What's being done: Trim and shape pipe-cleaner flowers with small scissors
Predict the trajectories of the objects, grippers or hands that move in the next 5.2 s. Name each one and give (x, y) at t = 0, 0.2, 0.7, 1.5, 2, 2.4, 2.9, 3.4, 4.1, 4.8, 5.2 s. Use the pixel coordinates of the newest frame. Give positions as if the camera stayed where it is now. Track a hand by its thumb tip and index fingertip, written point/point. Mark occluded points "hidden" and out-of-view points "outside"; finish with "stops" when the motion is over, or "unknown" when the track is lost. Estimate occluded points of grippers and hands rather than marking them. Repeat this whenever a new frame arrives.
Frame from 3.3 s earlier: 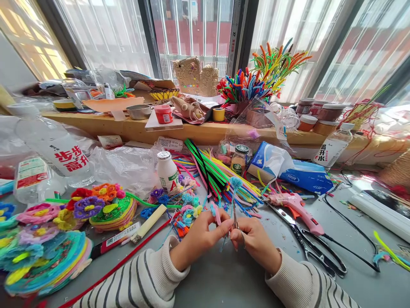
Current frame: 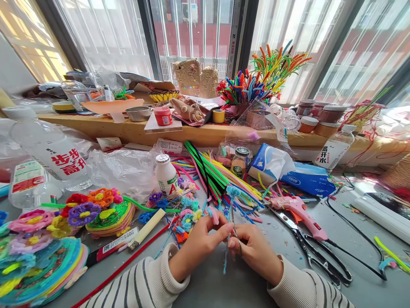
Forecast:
left hand: (233, 226)/(228, 235) (234, 225)/(228, 235) (232, 222)/(227, 232) (230, 222)/(227, 232) (229, 222)/(225, 229) (228, 222)/(225, 229) (228, 219)/(224, 227) (231, 225)/(222, 231) (232, 227)/(223, 233) (233, 230)/(223, 236) (233, 227)/(224, 233)

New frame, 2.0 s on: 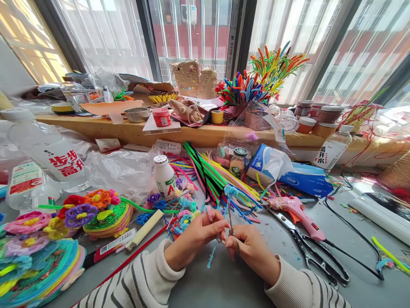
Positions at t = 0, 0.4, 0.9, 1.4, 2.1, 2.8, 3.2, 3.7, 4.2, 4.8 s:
left hand: (227, 223)/(223, 230) (226, 223)/(223, 230) (225, 220)/(222, 228) (228, 227)/(220, 232) (230, 228)/(220, 234) (231, 231)/(221, 237) (230, 228)/(221, 234) (225, 220)/(226, 229) (229, 223)/(226, 234) (230, 229)/(225, 235)
right hand: (226, 240)/(230, 262) (227, 239)/(231, 261) (224, 236)/(232, 263) (231, 246)/(229, 261) (224, 239)/(237, 263) (223, 243)/(230, 261) (224, 238)/(235, 264) (232, 243)/(227, 266) (228, 243)/(232, 264) (232, 242)/(229, 269)

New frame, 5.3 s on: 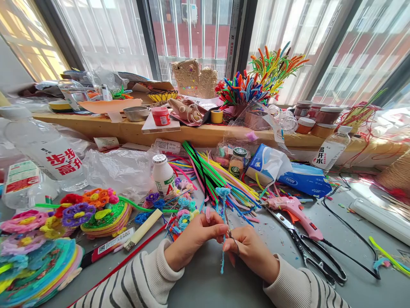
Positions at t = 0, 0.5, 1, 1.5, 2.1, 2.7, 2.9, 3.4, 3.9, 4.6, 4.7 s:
small metal scissors: (229, 232) (231, 233) (230, 232) (229, 232) (230, 232) (233, 228) (235, 230) (233, 233) (226, 241) (223, 248) (221, 248)
light blue pipe-cleaner flower with stem: (224, 210) (226, 210) (226, 210) (225, 210) (225, 211) (218, 206) (218, 206) (213, 211) (213, 214) (214, 217) (214, 218)
pink and blue pipe-cleaner piece: (208, 215) (207, 214) (208, 214) (208, 213) (208, 215) (202, 210) (203, 211) (193, 203) (194, 204) stops
left hand: (228, 228)/(221, 233) (229, 228)/(224, 234) (229, 229)/(223, 235) (228, 228)/(222, 233) (230, 231)/(224, 237) (222, 214)/(222, 223) (224, 216)/(224, 223) (211, 204)/(208, 206) (211, 207)/(209, 209) (213, 209)/(210, 214) (214, 209)/(209, 214)
right hand: (223, 242)/(234, 270) (232, 245)/(227, 265) (230, 242)/(227, 263) (226, 241)/(231, 267) (226, 240)/(236, 266) (224, 236)/(225, 257) (219, 237)/(224, 245) (217, 241)/(217, 254) (225, 261)/(220, 269) (219, 271)/(235, 270) (216, 275)/(233, 273)

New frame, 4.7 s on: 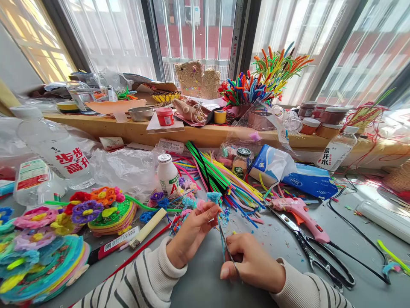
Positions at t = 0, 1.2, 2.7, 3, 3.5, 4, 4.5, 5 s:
small metal scissors: (226, 248) (224, 246) (234, 258) (204, 296) (210, 296) (218, 296) (231, 232) (236, 226)
light blue pipe-cleaner flower with stem: (218, 217) (215, 216) (220, 206) (233, 216) (235, 218) (226, 213) (228, 210) (215, 210)
pink and blue pipe-cleaner piece: (201, 206) (197, 205) (211, 197) (227, 209) (228, 209) (219, 204) (212, 203) (198, 199)
left hand: (219, 208)/(214, 213) (215, 204)/(214, 207) (226, 213)/(223, 218) (228, 220)/(232, 231) (229, 221)/(228, 224) (224, 214)/(225, 216) (228, 209)/(225, 218) (217, 200)/(218, 206)
right hand: (222, 274)/(237, 274) (220, 264)/(232, 278) (227, 295)/outside outside unknown

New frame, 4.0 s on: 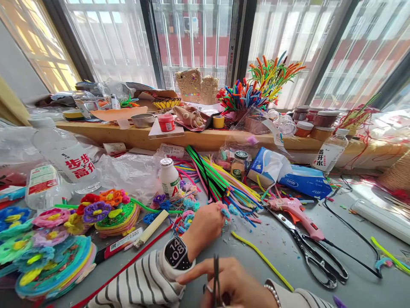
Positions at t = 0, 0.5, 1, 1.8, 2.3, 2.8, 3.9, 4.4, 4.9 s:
small metal scissors: (217, 287) (229, 230) (234, 224) (247, 200) (249, 200) (250, 199) (233, 230) (233, 226) (233, 231)
light blue pipe-cleaner flower with stem: (225, 214) (227, 209) (214, 210) (235, 203) (259, 191) (239, 210) (235, 194) (227, 190) (232, 192)
pink and blue pipe-cleaner piece: (218, 205) (211, 203) (198, 200) (211, 206) (213, 208) (215, 211) (211, 209) stops
left hand: (223, 214)/(224, 216) (227, 209)/(223, 217) (216, 200)/(217, 206) (228, 215)/(224, 226) (229, 227)/(225, 222) (237, 226)/(238, 229) (229, 219)/(228, 227) (227, 215)/(223, 221) (227, 217)/(223, 224)
right hand: (219, 306)/outside (220, 235)/(217, 268) (228, 220)/(226, 232) (242, 201)/(239, 202) (270, 184)/(267, 184) (246, 201)/(242, 201) (233, 241)/(225, 246) (229, 231)/(239, 252) (236, 241)/(228, 253)

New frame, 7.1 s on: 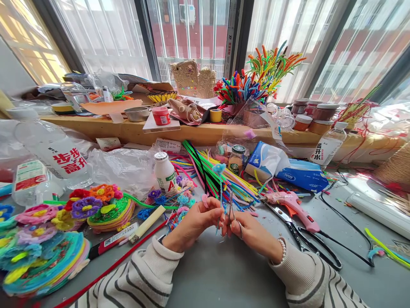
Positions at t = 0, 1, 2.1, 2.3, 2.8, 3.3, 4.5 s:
small metal scissors: (231, 217) (230, 218) (231, 219) (232, 218) (230, 219) (233, 218) (228, 226)
light blue pipe-cleaner flower with stem: (221, 186) (222, 190) (227, 187) (234, 189) (228, 190) (225, 189) (221, 199)
left hand: (225, 210)/(221, 215) (227, 214)/(220, 215) (225, 210)/(218, 214) (225, 211)/(218, 215) (227, 213)/(222, 216) (228, 214)/(223, 220) (215, 198)/(221, 201)
right hand: (233, 224)/(223, 239) (225, 223)/(236, 246) (226, 225)/(236, 248) (232, 227)/(223, 241) (228, 226)/(228, 245) (228, 222)/(235, 245) (219, 238)/(228, 249)

